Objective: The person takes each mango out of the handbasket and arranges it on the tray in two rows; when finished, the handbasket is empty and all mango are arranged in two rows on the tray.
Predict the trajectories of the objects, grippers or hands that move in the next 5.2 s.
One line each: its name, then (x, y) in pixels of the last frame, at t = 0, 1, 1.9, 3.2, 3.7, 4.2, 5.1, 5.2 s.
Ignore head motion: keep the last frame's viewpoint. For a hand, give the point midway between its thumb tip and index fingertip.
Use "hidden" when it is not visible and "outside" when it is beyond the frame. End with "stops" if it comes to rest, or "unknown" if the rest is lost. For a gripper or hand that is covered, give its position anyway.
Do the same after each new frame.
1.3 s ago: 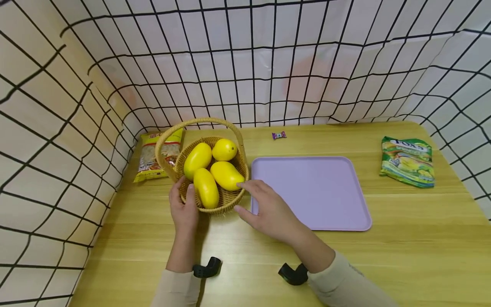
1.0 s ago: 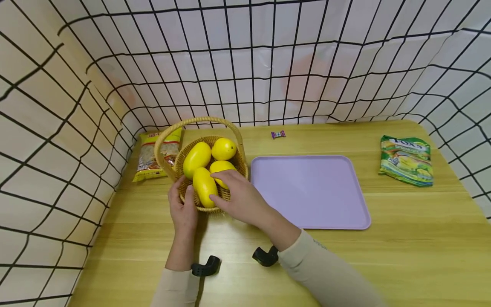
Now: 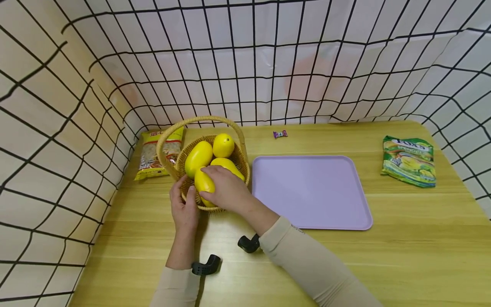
yellow mango: (205, 185) (201, 179) (264, 166) (266, 159) (264, 162) stops
right hand: (205, 180) (207, 179) (264, 167) (267, 153) stops

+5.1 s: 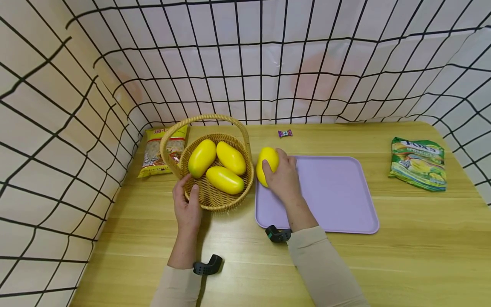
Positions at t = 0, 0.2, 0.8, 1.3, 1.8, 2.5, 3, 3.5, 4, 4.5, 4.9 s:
right hand: (274, 155) (274, 154) (275, 152) (273, 154) (276, 148) (228, 183) (215, 174) (217, 179) stops

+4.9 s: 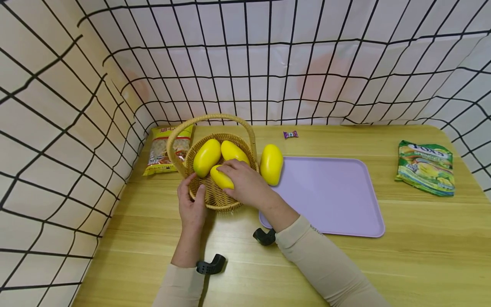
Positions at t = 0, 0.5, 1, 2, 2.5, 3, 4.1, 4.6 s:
yellow mango: (225, 177) (223, 173) (251, 185) (315, 155) (317, 162) (316, 165) stops
right hand: (224, 178) (224, 172) (253, 184) (322, 147) (324, 153) (322, 156) stops

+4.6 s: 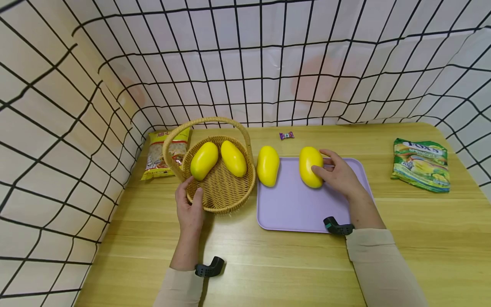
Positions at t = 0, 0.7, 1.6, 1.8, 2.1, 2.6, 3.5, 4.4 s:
right hand: (318, 157) (320, 156) (308, 157) (287, 171) (250, 191) (212, 167) (201, 153) (199, 155)

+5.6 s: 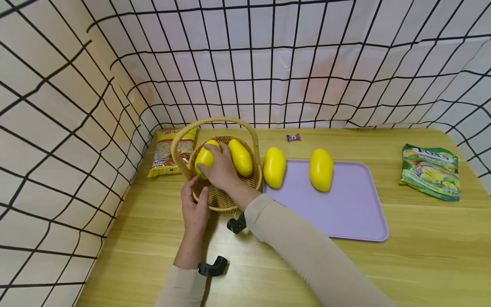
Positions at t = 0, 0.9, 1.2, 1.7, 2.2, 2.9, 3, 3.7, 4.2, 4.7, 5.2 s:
yellow mango with greenish tip: (207, 159) (227, 165) (254, 182) (276, 202) (273, 210) (273, 210) (273, 210) (274, 210) (275, 205) stops
right hand: (205, 155) (226, 165) (251, 186) (272, 195) (267, 202) (268, 201) (269, 201) (270, 200) (263, 203) (229, 193) (224, 163)

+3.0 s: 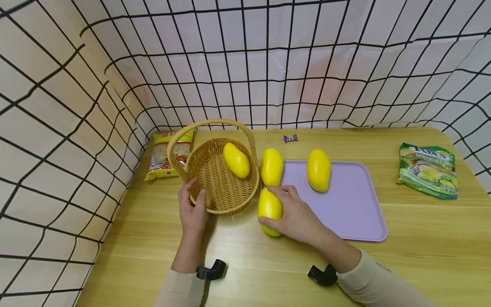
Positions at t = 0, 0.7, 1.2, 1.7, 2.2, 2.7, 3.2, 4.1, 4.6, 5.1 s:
yellow mango: (236, 160) (236, 160) (236, 160) (236, 160) (232, 158) (212, 167) (214, 163) (212, 165) (211, 166) (215, 157)
right hand: (266, 203) (267, 202) (260, 205) (226, 195) (220, 165) (217, 158) (212, 155) (214, 160) (215, 161) (218, 153)

